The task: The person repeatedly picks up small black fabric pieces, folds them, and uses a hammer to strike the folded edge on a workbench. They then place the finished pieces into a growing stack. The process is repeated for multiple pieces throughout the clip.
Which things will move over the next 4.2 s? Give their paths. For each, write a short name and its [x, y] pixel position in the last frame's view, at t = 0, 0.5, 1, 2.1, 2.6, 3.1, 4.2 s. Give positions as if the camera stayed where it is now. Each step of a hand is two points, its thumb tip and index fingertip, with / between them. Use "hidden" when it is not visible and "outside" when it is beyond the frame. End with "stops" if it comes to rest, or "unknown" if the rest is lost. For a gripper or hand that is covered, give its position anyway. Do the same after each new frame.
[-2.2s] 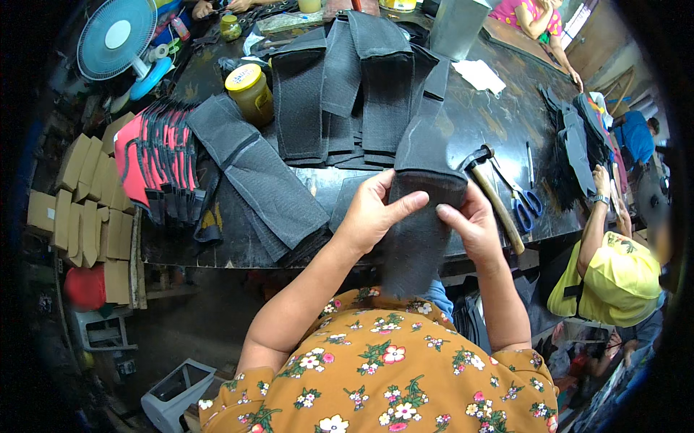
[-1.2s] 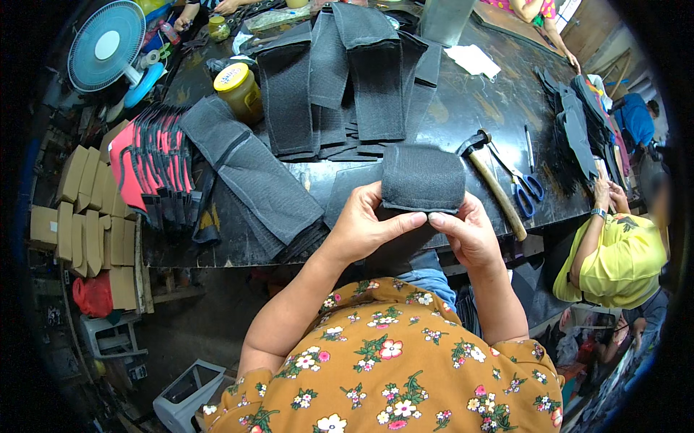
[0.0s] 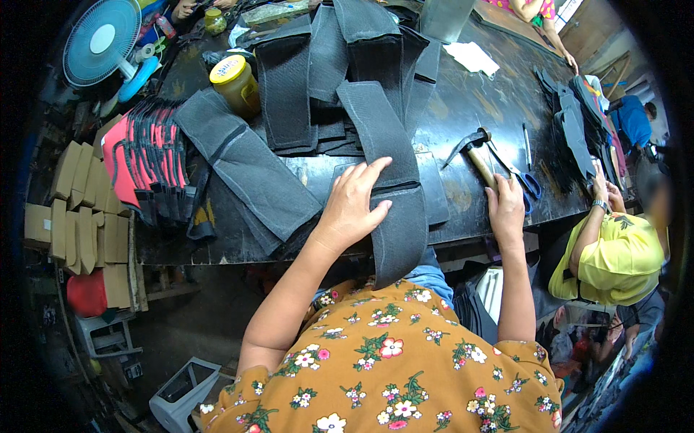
wooden-handled hammer: [485, 171] [442, 193] [414, 205] [476, 154] [481, 163] [489, 179] [489, 179]
black seamed fabric strip: [395, 186] [391, 190] [391, 179] [232, 131] [248, 162] [241, 163] [241, 163]
black seamed fabric strip: [428, 63] [428, 63] [428, 63] [428, 63] [433, 60] [423, 192] [415, 198]
left hand: [387, 202]/[386, 160] [391, 210]/[371, 156] [393, 213]/[368, 155] [212, 131]/[184, 106] [225, 141]/[187, 125] [416, 186]/[411, 165] [413, 212]/[410, 195]
right hand: [493, 188]/[498, 172] [451, 223]/[452, 186] [428, 233]/[421, 193] [478, 161]/[485, 140] [427, 82]/[439, 83] [443, 182]/[441, 156] [430, 209]/[416, 194]

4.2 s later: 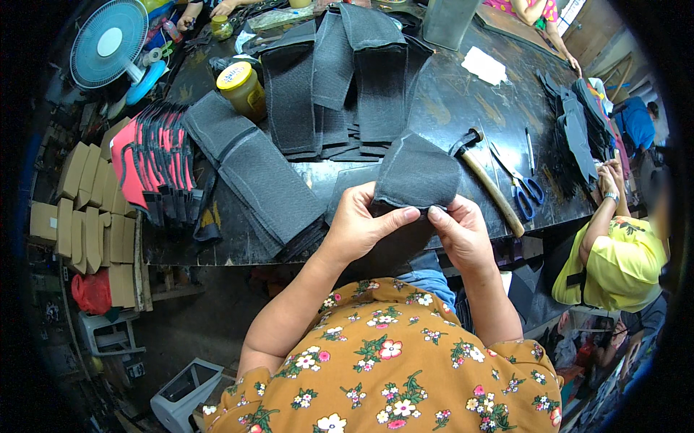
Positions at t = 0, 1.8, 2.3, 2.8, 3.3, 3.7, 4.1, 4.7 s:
wooden-handled hammer: [485, 179] [442, 208] [414, 206] [445, 204] [476, 179] [471, 173] [478, 167] [478, 167]
black seamed fabric strip: [414, 200] [397, 193] [395, 178] [394, 190] [331, 153] [255, 167] [214, 110] [258, 171]
left hand: [414, 215]/[412, 198] [390, 217]/[380, 166] [394, 214]/[376, 158] [394, 214]/[376, 160] [347, 164]/[309, 117] [235, 158]/[207, 130] [199, 112]/[154, 80] [268, 152]/[247, 124]
right hand: [431, 212]/[418, 197] [461, 245]/[457, 208] [436, 233]/[428, 195] [465, 233]/[462, 198] [495, 206]/[494, 176] [484, 199]/[487, 169] [453, 168]/[454, 136] [421, 100]/[418, 97]

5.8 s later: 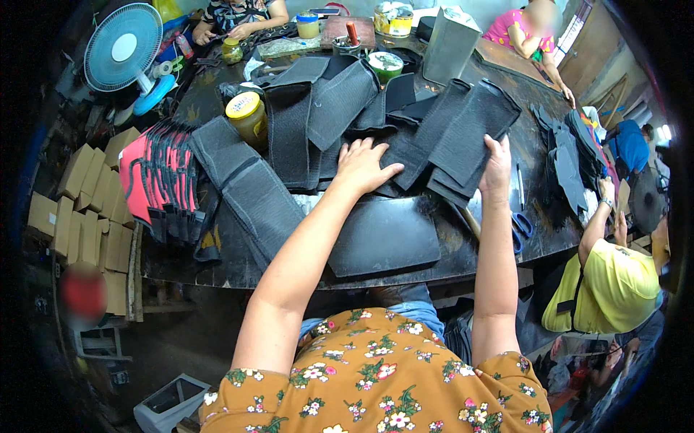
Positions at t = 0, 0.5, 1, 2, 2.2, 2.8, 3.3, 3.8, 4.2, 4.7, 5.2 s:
bunch of black fabric strips: [468, 135] [500, 88] [413, 153] stops
black seamed fabric strip: hidden hidden hidden [509, 129] [441, 179] [403, 219] [406, 223] [397, 221] [396, 221] [390, 222] [390, 222]
left hand: [404, 170]/[386, 145] [392, 139]/[388, 135] [414, 149]/[400, 104] [425, 154]/[408, 136] [434, 173]/[437, 162] [406, 239]/[404, 202] [403, 240]/[408, 214] [370, 212]/[380, 208] [401, 219]/[386, 186] [403, 234]/[397, 204] [439, 230]/[429, 236]
right hand: [484, 136]/[485, 121] [518, 103]/[523, 85] [423, 157]/[422, 162] [528, 125]/[532, 107] [449, 200]/[450, 164] [416, 221]/[414, 196] [413, 242]/[413, 212] [425, 219]/[410, 209] [417, 227]/[408, 219] [417, 229]/[433, 215] [431, 240]/[446, 226]

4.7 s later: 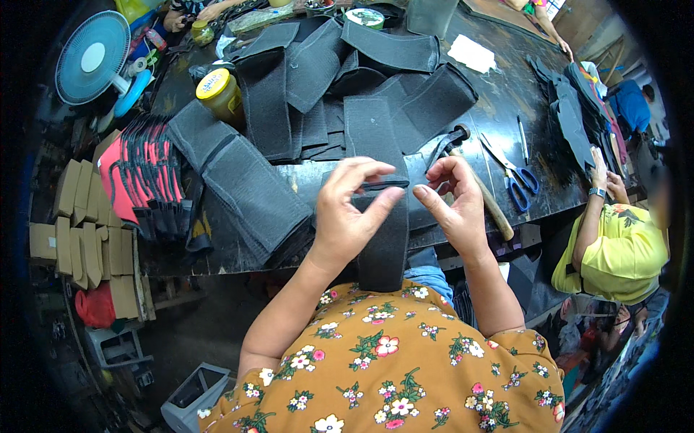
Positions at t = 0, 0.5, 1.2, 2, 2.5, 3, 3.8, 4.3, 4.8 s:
wooden-handled hammer: [483, 192] [483, 192] [469, 174] [407, 203] [395, 201] [445, 204] [476, 170] [485, 186] [485, 186]
black seamed fabric strip: [382, 186] [382, 186] [382, 186] [379, 197] [380, 196] [381, 194] [237, 168] stops
black seamed fabric strip: [436, 106] [436, 106] [436, 106] [436, 106] [436, 106] [436, 106] [436, 106] [436, 106] [465, 123]
left hand: [397, 198]/[387, 166] [437, 192]/[426, 198] [386, 192]/[374, 164] [373, 211]/[358, 159] [373, 210]/[355, 152] [371, 210]/[373, 159] [228, 171]/[198, 148] [261, 155]/[229, 128] [361, 157]/[358, 125]
right hand: [412, 192]/[430, 174] [430, 202]/[445, 186] [477, 197]/[485, 182] [435, 229]/[426, 192] [429, 226]/[416, 190] [469, 229]/[463, 194] [494, 190]/[494, 167] [470, 142]/[479, 138] [495, 105]/[500, 105]

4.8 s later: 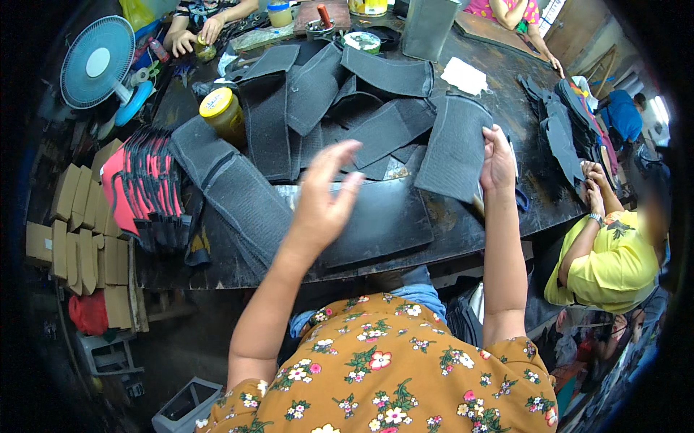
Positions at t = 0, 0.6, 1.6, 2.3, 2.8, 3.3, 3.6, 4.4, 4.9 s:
wooden-handled hammer: [478, 204] [478, 204] [478, 204] [478, 204] [477, 203] [384, 234] [354, 238] [404, 243] [447, 202]
black seamed fabric strip: [455, 146] [407, 215] [394, 209] [390, 213] [382, 213] [380, 214] [381, 212] [382, 209] [217, 163]
left hand: [356, 179]/[354, 149] [411, 216]/[411, 189] [390, 216]/[393, 202] [378, 217]/[375, 181] [378, 233]/[366, 185] [380, 234]/[361, 181] [380, 233]/[356, 180] [380, 230]/[359, 176] [213, 164]/[172, 141]
right hand: [485, 127]/[490, 127] [447, 200]/[426, 180] [409, 219]/[403, 198] [419, 216]/[420, 211] [480, 224]/[483, 208] [426, 251]/[422, 217] [414, 252]/[407, 214] [451, 248]/[448, 218] [487, 209]/[485, 185]

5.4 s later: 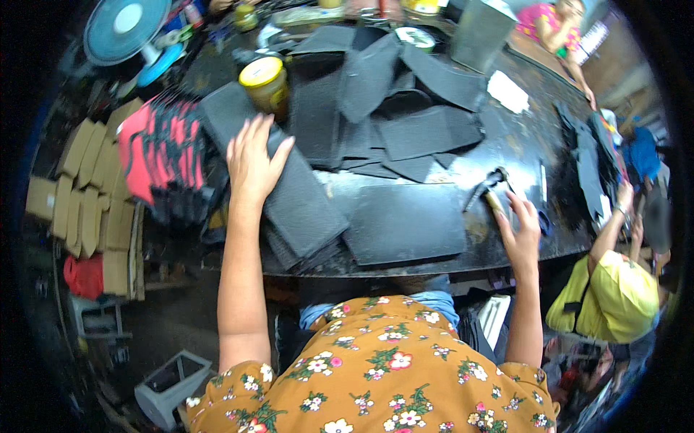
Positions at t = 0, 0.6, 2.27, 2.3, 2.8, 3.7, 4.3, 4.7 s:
black seamed fabric strip: [444, 79] [455, 69] [432, 171] [429, 176] [419, 200] [420, 222] [424, 221] [421, 216]
left hand: [288, 141]/[270, 118] [282, 133]/[246, 101] [422, 166]/[408, 140] [427, 176]/[422, 148] [428, 206]/[424, 178] [421, 233]/[421, 207] [403, 223]/[417, 210] [411, 211]/[374, 151]
right hand: [501, 213]/[510, 191] [489, 87]/[493, 84] [445, 179]/[442, 140] [442, 189]/[438, 147] [447, 195]/[436, 174] [438, 222]/[426, 205] [448, 220]/[431, 214] [436, 221]/[427, 222]

